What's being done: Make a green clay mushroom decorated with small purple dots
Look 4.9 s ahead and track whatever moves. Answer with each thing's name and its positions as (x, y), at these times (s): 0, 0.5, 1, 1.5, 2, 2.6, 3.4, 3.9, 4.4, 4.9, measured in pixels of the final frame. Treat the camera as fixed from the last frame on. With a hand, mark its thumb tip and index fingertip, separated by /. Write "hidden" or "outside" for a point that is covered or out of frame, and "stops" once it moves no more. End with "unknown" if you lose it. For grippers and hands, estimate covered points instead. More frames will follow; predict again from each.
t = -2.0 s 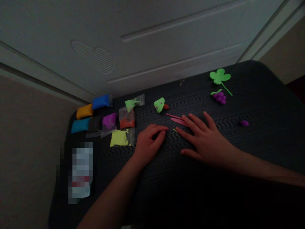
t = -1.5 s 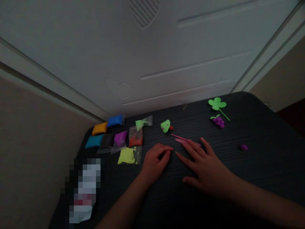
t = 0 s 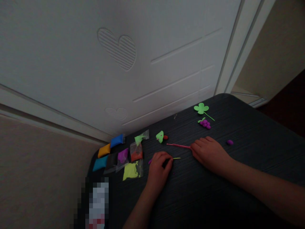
pink plastic clay knife: (185, 147) (184, 149) (178, 156) (178, 156) (179, 158) stops
left hand: (171, 160)/(173, 160) (172, 161)/(173, 161) (172, 161)/(173, 162) (172, 161)/(173, 161) (171, 161)/(174, 153) (173, 162)/(176, 157) stops
right hand: (193, 151)/(194, 153) (191, 155)/(192, 153) (191, 168)/(183, 158) (192, 169)/(182, 159) (191, 170)/(182, 160) (192, 171)/(183, 160) (192, 169)/(183, 159) stops

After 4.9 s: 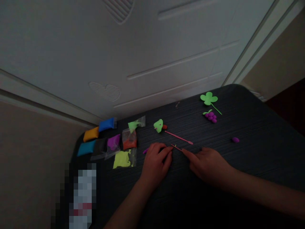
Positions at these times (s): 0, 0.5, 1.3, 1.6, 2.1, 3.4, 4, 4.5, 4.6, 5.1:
pink plastic clay knife: (180, 149) (184, 140) (188, 136) (187, 136) (189, 130) (193, 128) (192, 128) (191, 128) (190, 129) (194, 140)
thin pink sculpting stick: (179, 137) (179, 137) (179, 137) (179, 137) (179, 137) (182, 132) stops
thin yellow-green clay strip: (174, 148) (171, 149) (171, 150) (171, 151) (180, 152) (185, 152) stops
tiny yellow-green clay bit: hidden (174, 145) (174, 145) (174, 145) (174, 145) hidden hidden hidden hidden (106, 90)
left hand: (170, 154)/(173, 148) (169, 153)/(171, 148) (167, 153)/(170, 152) (168, 154)/(170, 153) (179, 155)/(182, 154) (175, 146)/(176, 145) (177, 147)/(179, 143) (168, 140)/(172, 137) (162, 136)/(163, 131) (101, 94)/(98, 78)
right hand: (191, 162)/(182, 150) (195, 148)/(186, 141) (197, 138)/(193, 139) (196, 137)/(195, 138) (198, 133)/(196, 134) (195, 137)/(194, 138) (193, 138)/(194, 140) (194, 137)/(194, 139) (195, 136)/(194, 139) unknown

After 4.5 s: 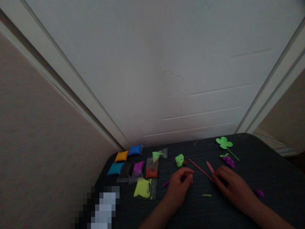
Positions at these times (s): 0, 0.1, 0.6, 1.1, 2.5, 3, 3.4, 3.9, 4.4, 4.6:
tiny yellow-green clay bit: hidden hidden (166, 132) (188, 134) hidden hidden hidden hidden (154, 170) (155, 164)
left hand: (191, 176)/(194, 173) (187, 169)/(187, 165) (165, 134)/(164, 126) (177, 137)/(177, 129) (163, 136)/(171, 126) (152, 135)/(168, 124) (145, 134)/(160, 124) (138, 135)/(151, 123) (136, 135)/(149, 124) (135, 137)/(147, 125)
right hand: (215, 179)/(215, 182) (216, 177)/(215, 181) (227, 121)/(221, 121) (193, 140)/(190, 139) (192, 148)/(190, 142) (178, 168)/(179, 161) (173, 168)/(171, 165) (163, 177)/(159, 167) (162, 184)/(156, 175) (163, 178)/(157, 166)

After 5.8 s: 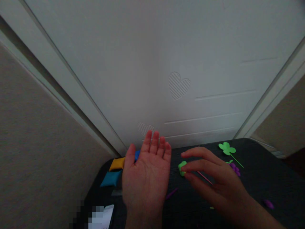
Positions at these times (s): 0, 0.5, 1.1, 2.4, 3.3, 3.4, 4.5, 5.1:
tiny yellow-green clay bit: (183, 172) hidden hidden (204, 162) hidden hidden hidden (219, 176)
left hand: (136, 146)/(148, 132) (76, 174)/(96, 153) (119, 152)/(128, 146) (204, 160)/(208, 162) (205, 164)/(209, 164) (208, 165)/(213, 163) (213, 173)/(214, 173) (213, 170)/(222, 177)
right hand: (190, 177)/(184, 174) (215, 191)/(212, 189) (206, 194)/(202, 192) (215, 169)/(212, 155) (218, 176)/(215, 164) (220, 180)/(214, 168) (227, 185)/(219, 175) (237, 194)/(228, 181)

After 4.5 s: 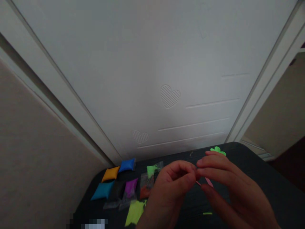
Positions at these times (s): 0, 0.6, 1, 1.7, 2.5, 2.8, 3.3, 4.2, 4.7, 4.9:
tiny yellow-green clay bit: hidden (200, 178) (197, 177) (193, 175) (185, 173) (183, 172) (176, 197) (160, 202) (163, 195) hidden
left hand: (196, 176)/(197, 176) (196, 173)/(203, 179) (203, 177)/(208, 183) (191, 172)/(195, 176) (198, 173)/(205, 172) (163, 153)/(182, 145) (152, 155)/(168, 142) (142, 156)/(154, 142) (144, 157)/(156, 143) (144, 157)/(157, 143)
right hand: (207, 185)/(199, 177) (214, 193)/(205, 181) (213, 193)/(205, 181) (208, 186)/(201, 176) (203, 179)/(198, 173) (196, 183)/(194, 182) (178, 203)/(176, 198) outside/(160, 206) (169, 226)/(161, 195) outside/(161, 201)

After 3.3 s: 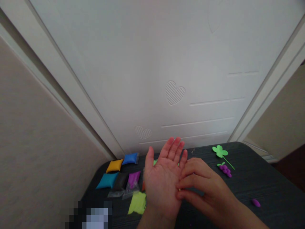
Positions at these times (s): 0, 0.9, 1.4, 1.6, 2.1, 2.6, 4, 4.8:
tiny yellow-green clay bit: (179, 190) (163, 193) (166, 188) hidden hidden hidden hidden hidden
left hand: (156, 149)/(172, 138) (146, 150)/(157, 137) (147, 151)/(160, 138) (148, 151)/(160, 139) (157, 152)/(172, 142) (148, 150)/(159, 139) (138, 143)/(142, 136) (135, 143)/(139, 137)
right hand: (181, 195)/(179, 190) (171, 223)/(164, 197) (172, 216)/(165, 187) (170, 223)/(164, 192) (180, 201)/(174, 197) (199, 211)/(196, 207) (199, 211)/(190, 201) (201, 218)/(192, 198)

